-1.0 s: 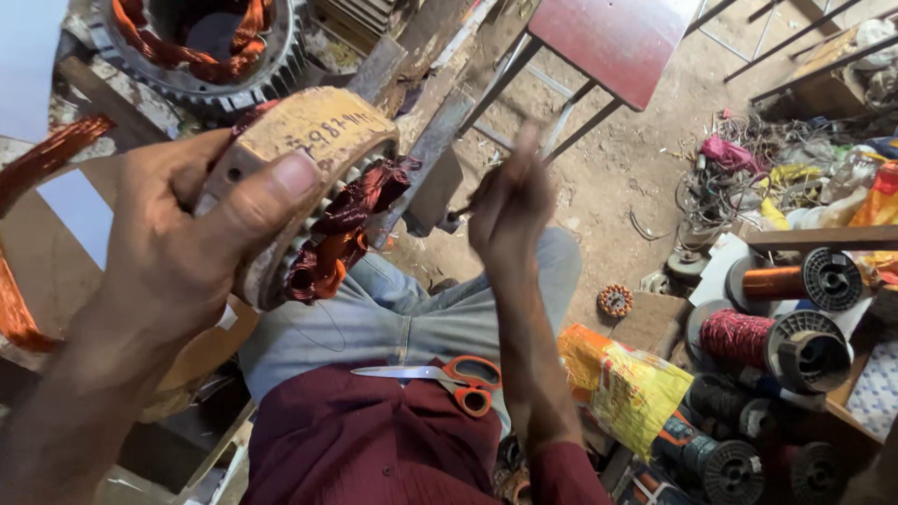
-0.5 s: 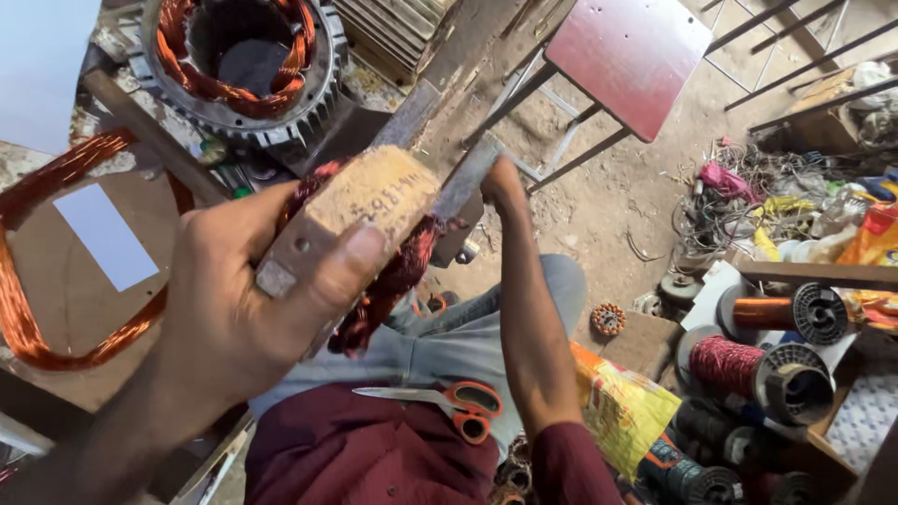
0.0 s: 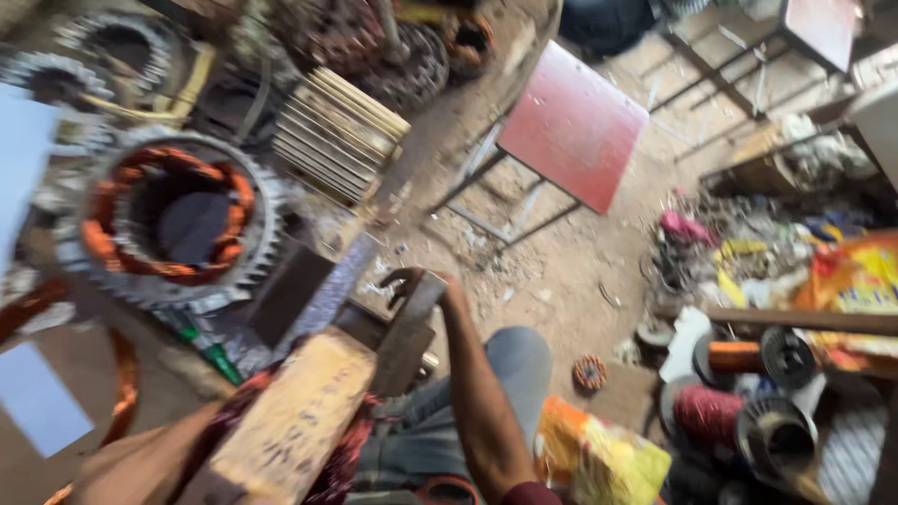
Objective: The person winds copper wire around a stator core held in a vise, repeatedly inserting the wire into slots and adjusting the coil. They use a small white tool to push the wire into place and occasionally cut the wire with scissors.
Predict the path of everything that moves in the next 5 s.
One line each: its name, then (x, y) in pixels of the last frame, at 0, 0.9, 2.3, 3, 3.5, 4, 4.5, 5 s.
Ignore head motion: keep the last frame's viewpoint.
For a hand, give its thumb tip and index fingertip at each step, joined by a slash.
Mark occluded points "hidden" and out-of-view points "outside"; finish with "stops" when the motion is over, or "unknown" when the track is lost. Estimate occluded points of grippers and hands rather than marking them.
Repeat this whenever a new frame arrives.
stator core with copper windings: (292, 428) (331, 370) (336, 374) (332, 376) (290, 375) (295, 380) (299, 374) (300, 373)
green-handled screwdriver: (215, 356) (215, 356) (215, 356) (215, 356) (396, 473) (447, 404) (431, 385) (417, 414)
left hand: (258, 449)/(247, 386) (236, 432)/(259, 402) (311, 489)/(196, 452) outside/(94, 496) outside/(245, 352) outside/(260, 347) outside/(276, 363) outside/(285, 368)
right hand: (401, 256)/(393, 259) (408, 447)/(398, 423) (340, 450)/(397, 426) (260, 397)/(255, 377) (404, 476)/(392, 443) (460, 399)/(439, 388) (468, 390)/(421, 368) (431, 382)/(413, 364)

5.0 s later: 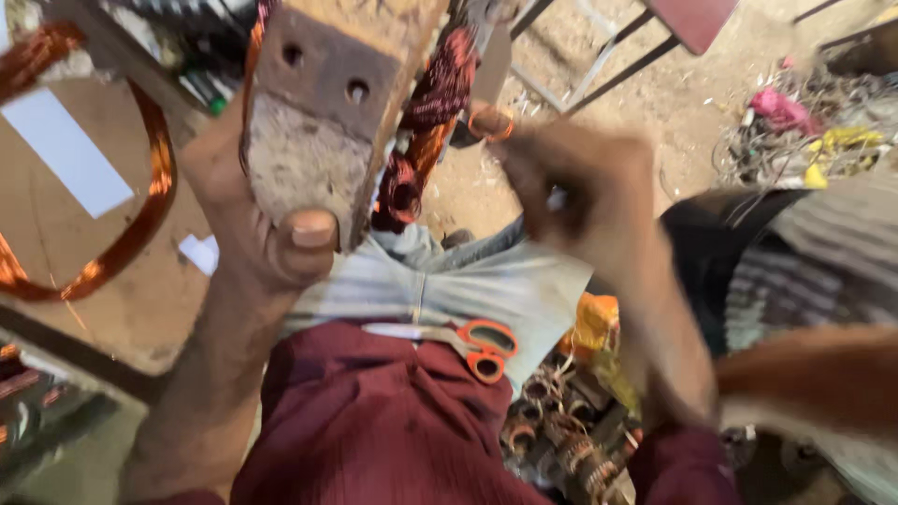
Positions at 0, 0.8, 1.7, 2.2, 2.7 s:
stator core with copper windings: (351, 105) (360, 131) (399, 119) (463, 114) (505, 118)
green-handled screwdriver: (484, 173) (449, 229) (509, 245) (384, 202) (298, 171)
left hand: (318, 223)/(334, 71) (217, 251)/(276, 119) (227, 225)/(272, 154) (233, 226)/(272, 130) (55, 261)/(58, 244)
right hand: (503, 156)/(488, 117) (492, 255)/(487, 225) (483, 223)/(476, 199) (432, 245)/(433, 239) (368, 208)/(368, 172)

